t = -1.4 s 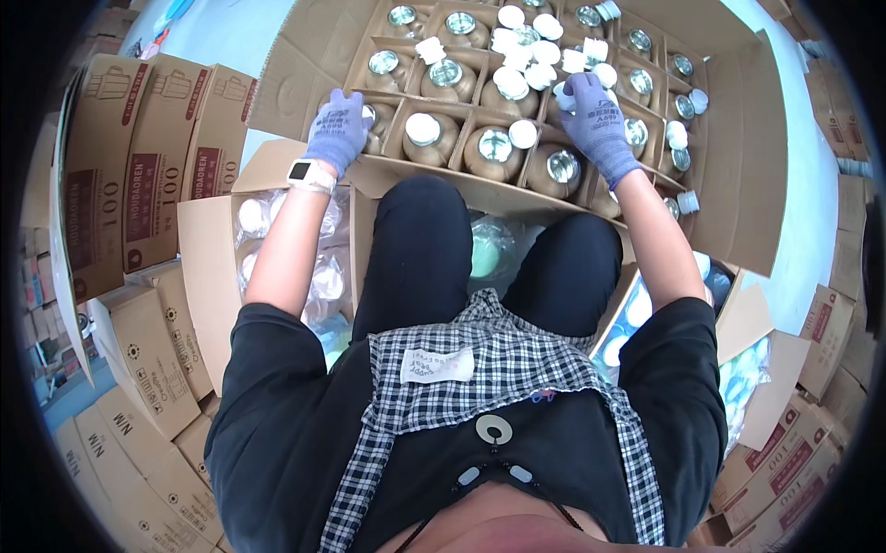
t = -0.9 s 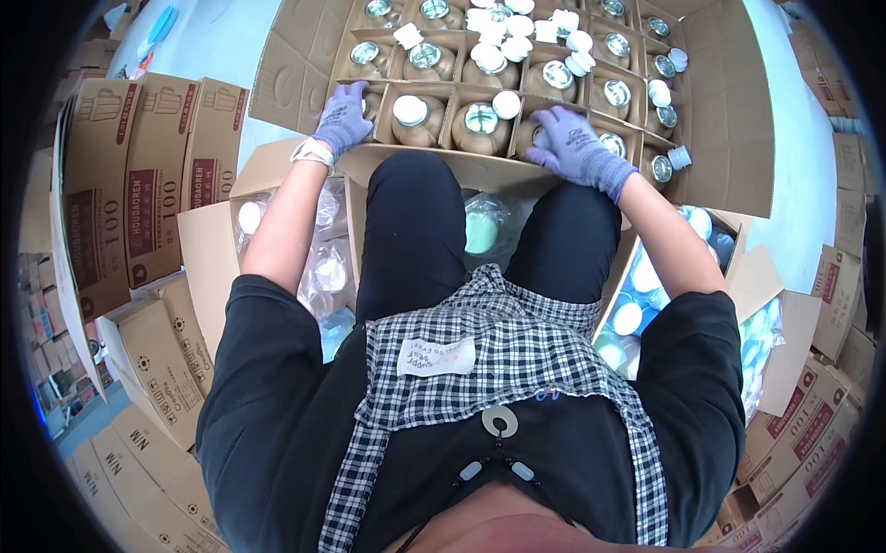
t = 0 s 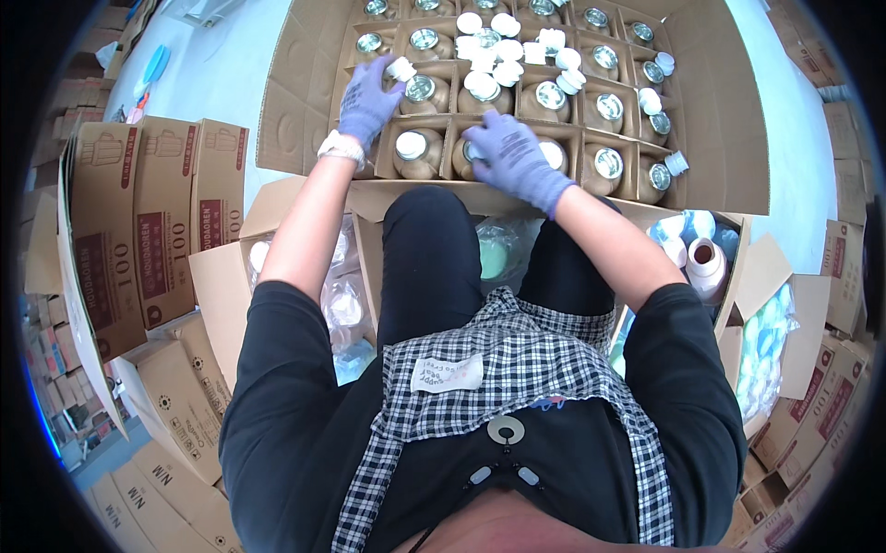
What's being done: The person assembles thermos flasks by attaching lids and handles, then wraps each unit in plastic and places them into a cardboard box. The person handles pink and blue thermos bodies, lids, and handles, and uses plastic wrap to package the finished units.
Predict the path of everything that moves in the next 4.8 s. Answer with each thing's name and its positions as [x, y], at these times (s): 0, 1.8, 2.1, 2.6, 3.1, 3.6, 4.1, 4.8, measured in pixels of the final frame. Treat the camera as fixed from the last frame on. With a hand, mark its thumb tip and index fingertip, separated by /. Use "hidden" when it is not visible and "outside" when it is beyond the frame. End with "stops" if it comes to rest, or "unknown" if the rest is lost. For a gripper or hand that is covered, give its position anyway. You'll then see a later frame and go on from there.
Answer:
white stopper: [400, 69] [418, 88] stops
left hand: [397, 91]/[400, 66] [368, 88]/[346, 73] [366, 104]/[367, 79] [381, 60]/[382, 38] [443, 34]/[430, 17] [432, 53]/[422, 22] [470, 44]/[471, 14] [480, 47]/[475, 34]
right hand: [477, 157]/[478, 136] [518, 95]/[533, 67] [528, 113]/[527, 92] [508, 103]/[525, 83] [572, 90]/[560, 73] [599, 55]/[601, 38] [572, 38]/[585, 37] [572, 10]/[589, 4]

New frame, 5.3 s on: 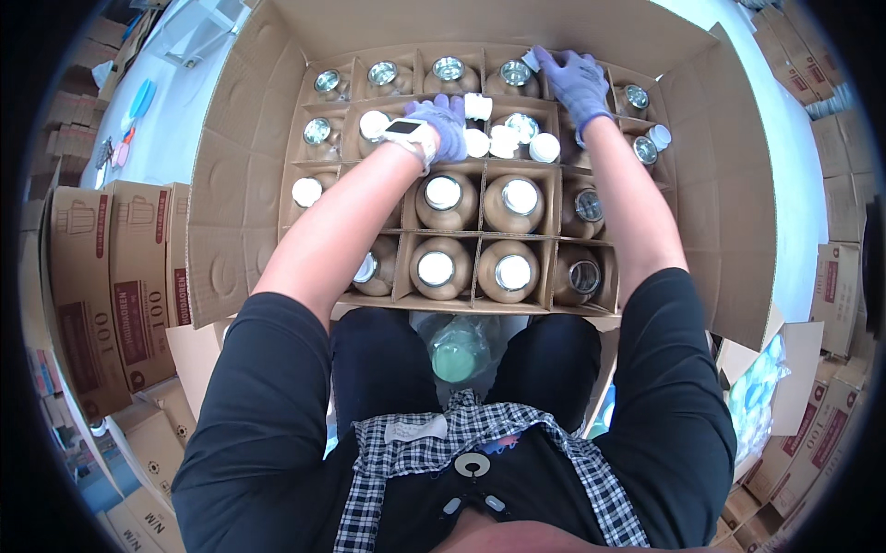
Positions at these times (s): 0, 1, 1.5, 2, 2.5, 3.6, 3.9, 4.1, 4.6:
white stopper: [532, 61] [516, 70] stops
left hand: [459, 144]/[449, 106] [467, 74]/[453, 51] [472, 82]/[465, 51] [472, 116]/[458, 81] [396, 73]/[379, 55] [390, 86]/[387, 48] [394, 80]/[392, 46] [401, 78]/[398, 46] [389, 76]/[387, 45]
right hand: [533, 52]/[561, 56] [491, 105]/[511, 90] [506, 132]/[512, 111] [492, 138]/[507, 107] [538, 144]/[554, 121] [593, 92]/[620, 71] [660, 126]/[656, 94] [667, 146]/[660, 123] [621, 147]/[628, 128]

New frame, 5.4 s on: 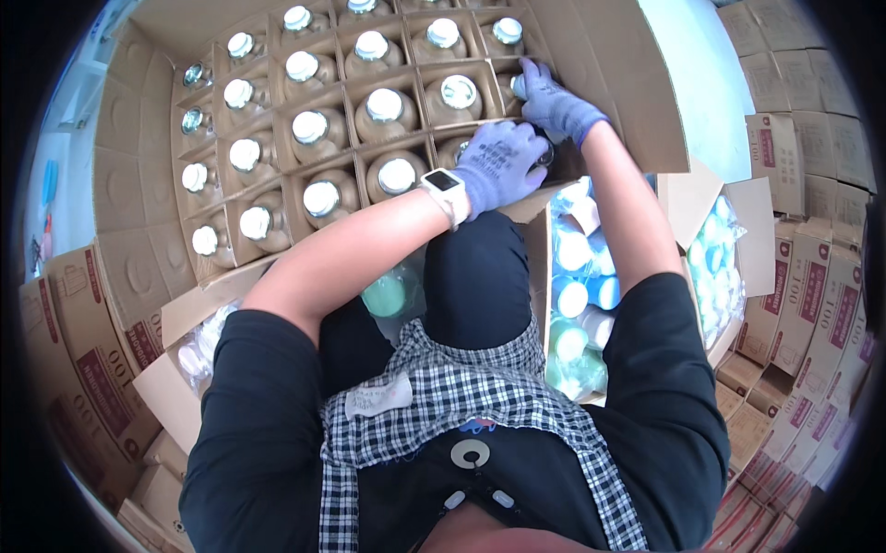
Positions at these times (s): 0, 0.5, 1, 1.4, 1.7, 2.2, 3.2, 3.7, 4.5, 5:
blue plastic basin: hidden hidden hidden hidden hidden outside hidden [193, 280] [272, 347] [275, 346]
handful of white stoppers: hidden hidden hidden hidden hidden hidden hidden hidden [261, 335] [289, 367]
white stopper: hidden hidden [518, 120] [446, 89] [434, 92] [395, 101] stops
left hand: [542, 171]/[539, 150] [439, 188]/[442, 165] [218, 359]/[213, 343] [225, 364]/[218, 345] [237, 341]/[230, 322] [359, 166]/[362, 140] [305, 113]/[279, 81] [308, 230]/[294, 88] [281, 367]/[269, 287] [316, 411]/[300, 355]
right hand: [525, 102]/[522, 61] [552, 137]/[548, 94] [519, 125]/[527, 90] [454, 86]/[444, 64] [443, 99]/[438, 72] outside unknown

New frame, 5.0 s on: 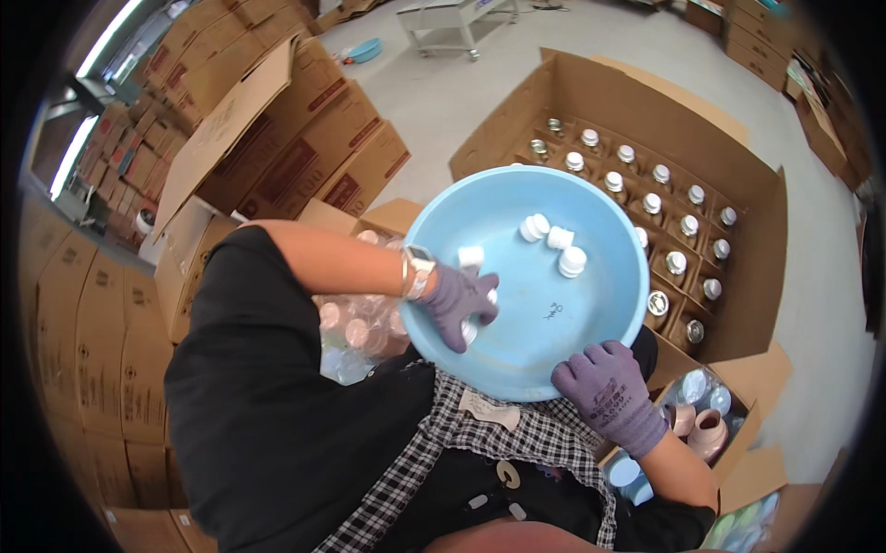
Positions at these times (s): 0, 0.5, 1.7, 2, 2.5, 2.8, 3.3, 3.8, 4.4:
blue plastic basin: [523, 281] [601, 217] [704, 89] stops
handful of white stoppers: [473, 312] [542, 147] [547, 179] [534, 183] [536, 185] [545, 189] [544, 186] [601, 228] [621, 223]
left hand: [455, 347]/[482, 318] [554, 180]/[563, 154] [513, 155]/[549, 164] [500, 158]/[531, 167] [502, 159]/[534, 166] [522, 161]/[551, 173] [529, 170]/[533, 161] [602, 188]/[610, 182] [621, 217]/[625, 205]
right hand: [571, 383]/[570, 378] [649, 333]/[649, 320] [571, 167]/[569, 147] [541, 154]/[552, 138] [552, 143]/[557, 127] [539, 177]/[540, 158] [558, 133]/[568, 116] [601, 197]/[607, 180] [693, 359]/[717, 359]

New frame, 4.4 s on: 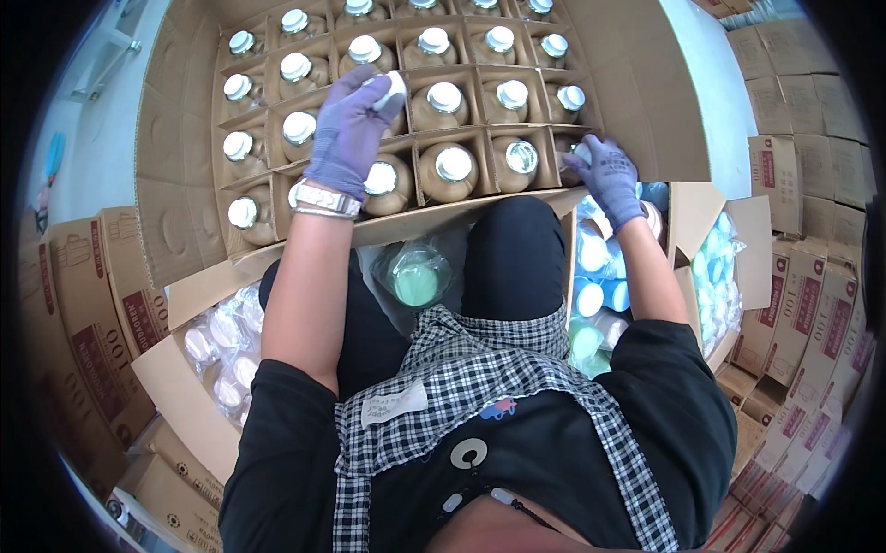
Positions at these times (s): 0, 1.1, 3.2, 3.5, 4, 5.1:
pink thermos body: [642, 227] [642, 227] [642, 227] [642, 227] [642, 227] [443, 256]
cardboard box of blue thermos bodies: [616, 283] [616, 283] [616, 283] [635, 320] [629, 350] [629, 350]
left hand: [383, 86]/[379, 67] [426, 88]/[417, 82] [258, 305]/[257, 264] [276, 298]/[275, 260] [300, 294]/[304, 266] [374, 382]/[355, 319]
right hand: [566, 160]/[590, 144] [494, 158]/[496, 137] [666, 296]/[668, 297] [695, 284]/[697, 293] [659, 247]/[672, 249] [586, 309]/[542, 264]

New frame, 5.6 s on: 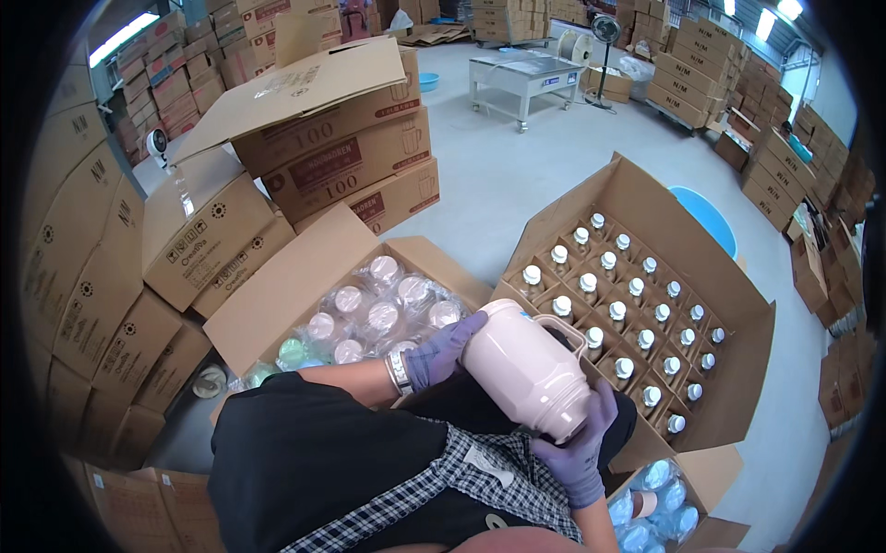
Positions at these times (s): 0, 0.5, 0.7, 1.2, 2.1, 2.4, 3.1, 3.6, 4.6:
pink thermos body: [526, 371] [535, 374] [557, 373] [676, 509] [632, 459] [555, 416] [538, 361] [540, 362] [615, 392]
pink thermos base cap: [483, 329] [492, 331] [525, 323] [581, 272] [582, 271] stops
silver glass thermos liner: [651, 397] [651, 397] [651, 397] [651, 397] [570, 427] [490, 409] [600, 396] [598, 393] hidden
left hand: [487, 317]/[506, 320] [492, 318]/[512, 326] [522, 342]/[525, 328] [615, 308]/[614, 282] [575, 430]/[629, 348] [477, 415]/[515, 360] [540, 371]/[568, 335] [558, 415]/[600, 359] [582, 297]/[585, 237]
right hand: [549, 430]/[600, 387] [570, 418]/[617, 388] [623, 417]/[599, 399] [668, 550]/[676, 531] [680, 518]/[703, 481] [613, 436]/[630, 405] [575, 411]/[630, 350] [572, 400]/[640, 356] [653, 441]/[650, 422]

